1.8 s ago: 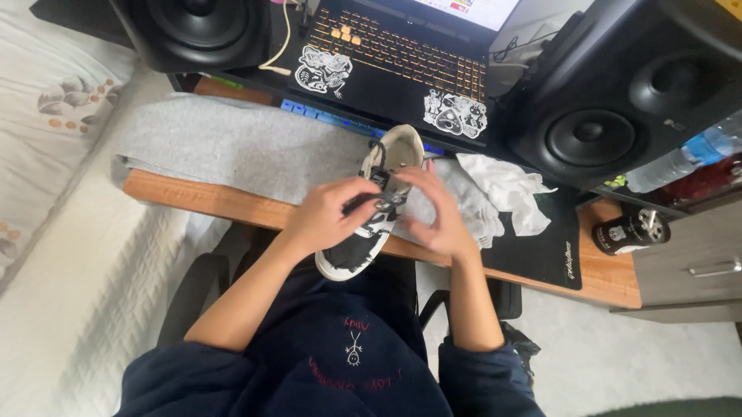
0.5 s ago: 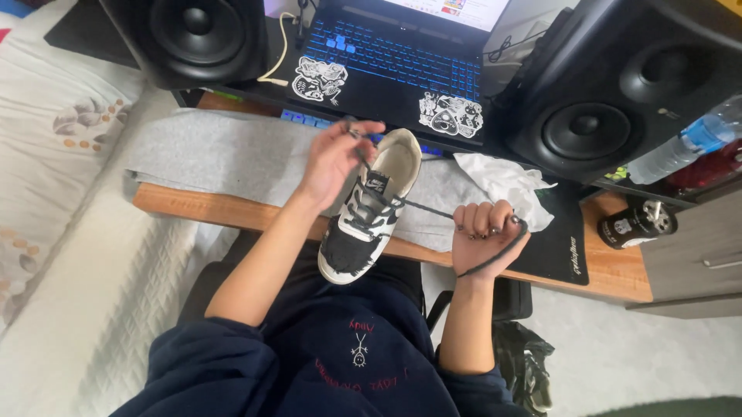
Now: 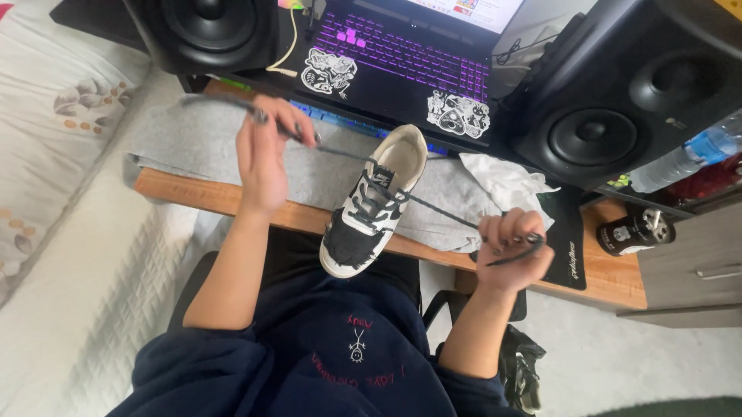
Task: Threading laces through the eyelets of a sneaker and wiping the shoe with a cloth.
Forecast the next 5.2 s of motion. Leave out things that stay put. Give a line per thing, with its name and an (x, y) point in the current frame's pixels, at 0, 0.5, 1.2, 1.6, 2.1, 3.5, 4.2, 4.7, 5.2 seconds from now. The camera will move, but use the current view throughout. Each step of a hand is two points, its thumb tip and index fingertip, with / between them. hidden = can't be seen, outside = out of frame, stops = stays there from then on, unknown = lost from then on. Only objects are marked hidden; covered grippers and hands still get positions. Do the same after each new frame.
dark shoelace: (380, 193) (391, 202) (390, 202) (392, 202) (400, 218) (397, 223) (399, 208) (387, 190) (379, 192)
left hand: (260, 111)/(291, 135) (362, 232)/(386, 237) (400, 245)/(407, 234) (405, 251)/(417, 252) (402, 248)/(407, 242) (387, 243)/(389, 216) (386, 200)/(407, 188) (277, 148)/(270, 118) (351, 180)/(356, 159)
right hand: (532, 240)/(524, 245) (481, 216)/(510, 196) (393, 244)/(390, 264) (382, 256)/(382, 258) (443, 228)/(422, 218) (427, 212)/(404, 201) (439, 216)/(422, 201) (472, 191)/(452, 183) (478, 225)/(479, 203)

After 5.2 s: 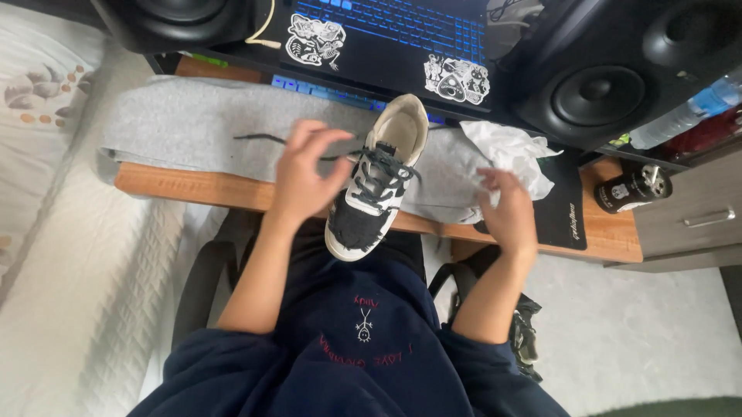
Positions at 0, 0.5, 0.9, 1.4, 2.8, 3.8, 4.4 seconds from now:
left hand: (348, 160)/(352, 137) (377, 164)/(388, 157) (374, 160)/(385, 155) (374, 159)/(386, 157) (380, 163)/(395, 157) (385, 162)/(395, 151) (406, 170)/(402, 168)
right hand: (480, 196)/(480, 173) (396, 169)/(396, 165) (390, 176)/(403, 166) (400, 177)/(419, 165) (425, 192)/(412, 193) (407, 180)/(413, 171) (403, 162)/(402, 151)

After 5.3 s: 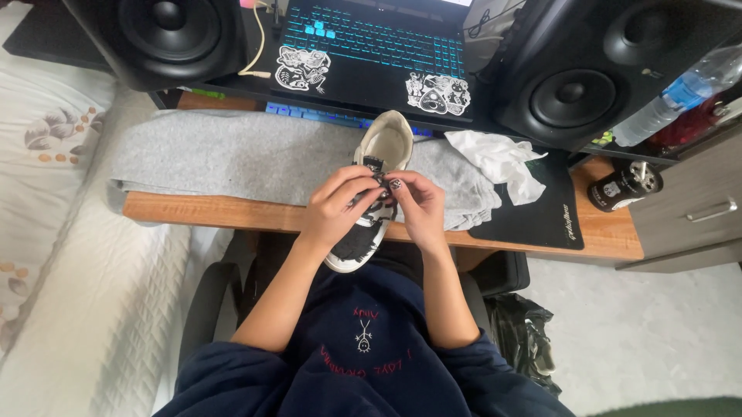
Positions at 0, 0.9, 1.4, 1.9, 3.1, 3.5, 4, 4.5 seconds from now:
left hand: (380, 184)/(379, 185) (373, 188)/(368, 198) (364, 190)/(382, 176) (370, 189)/(379, 173) (340, 162)/(348, 163) (343, 156)/(348, 156) (337, 151)/(342, 150) (335, 153)/(342, 151)
right hand: (394, 182)/(386, 178) (388, 179)/(384, 172) (361, 198)/(360, 193) (371, 197)/(370, 189) (412, 181)/(406, 193) (418, 178)/(411, 189) (404, 184)/(411, 191) (425, 181)/(424, 196)

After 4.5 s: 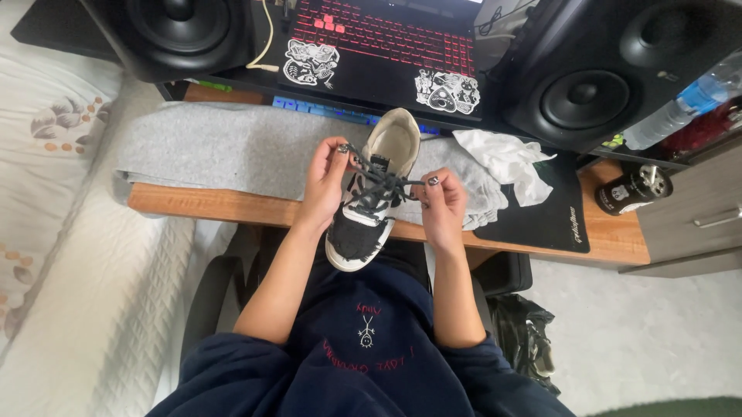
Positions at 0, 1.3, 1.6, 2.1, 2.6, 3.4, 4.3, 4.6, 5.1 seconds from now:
black and white sneaker: (372, 191) (374, 191) (384, 188) (381, 188) (362, 190) (394, 187) stops
white cloth: (508, 161) (508, 161) (508, 162) (531, 172) (397, 161) (434, 174) (442, 169) (436, 171) (459, 161)
dark shoelace: (381, 182) (376, 180) (391, 188) (387, 191) (353, 184) (387, 173) (390, 164) (386, 163) (378, 170)
left hand: (342, 148)/(348, 147) (341, 158)/(334, 140) (403, 214)/(392, 163) (392, 230)/(379, 164) (368, 227)/(352, 162) (393, 216)/(392, 150) (385, 226)/(367, 187) (413, 209)/(424, 173) (362, 160)/(359, 157)
right hand: (432, 179)/(430, 194) (459, 167)/(455, 160) (484, 163)/(507, 136) (555, 183)/(559, 187) (387, 183)/(412, 156) (416, 181)/(415, 166) (438, 174)/(442, 167) (435, 186)/(436, 159) (455, 173)/(457, 153)

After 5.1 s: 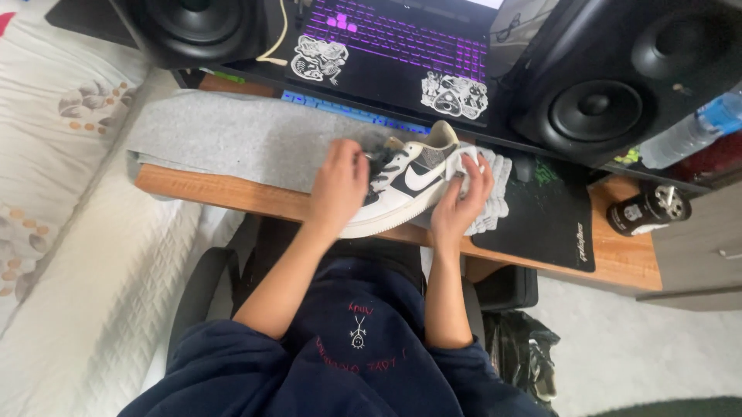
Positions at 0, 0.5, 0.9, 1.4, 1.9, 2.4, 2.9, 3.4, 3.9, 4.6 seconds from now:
white cloth: (461, 164) (404, 173) (463, 156) (447, 140) (399, 174) (338, 201) (352, 192) (400, 178) (453, 173) (465, 179)
left hand: (366, 157)/(363, 154) (369, 242)/(363, 181) (363, 238)/(359, 181) (364, 240)/(359, 185) (363, 240)/(358, 183) (363, 229)/(353, 181) (361, 225)/(352, 177) (354, 223)/(349, 177) (342, 205)/(345, 179) (340, 198)/(345, 178)
right hand: (459, 178)/(462, 157) (402, 191)/(392, 184) (462, 167)/(457, 152) (452, 149)/(444, 140) (387, 194)/(380, 180) (353, 216)/(340, 202) (353, 211)/(346, 202) (396, 196)/(392, 183) (450, 189)/(445, 173) (461, 197)/(454, 182)

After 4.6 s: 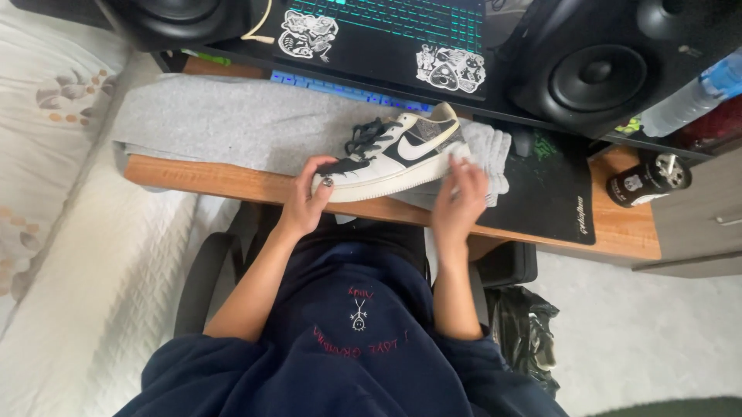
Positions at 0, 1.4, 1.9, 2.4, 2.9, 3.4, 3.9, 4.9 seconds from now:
white cloth: (458, 155) (419, 155) (456, 150) (492, 154) (453, 171) (443, 170) (465, 160) (438, 161)
left hand: (331, 181)/(336, 161) (336, 185)/(334, 160) (336, 188)/(335, 161) (336, 186)/(334, 161) (334, 187)/(334, 162) (337, 188)/(335, 163) (339, 190)/(337, 163) (353, 216)/(342, 166)
right hand: (455, 175)/(447, 159) (426, 178)/(414, 165) (459, 165)/(450, 153) (495, 171)/(513, 139) (439, 166)/(455, 169) (448, 179)/(443, 147) (464, 165)/(464, 148) (441, 175)/(450, 153)

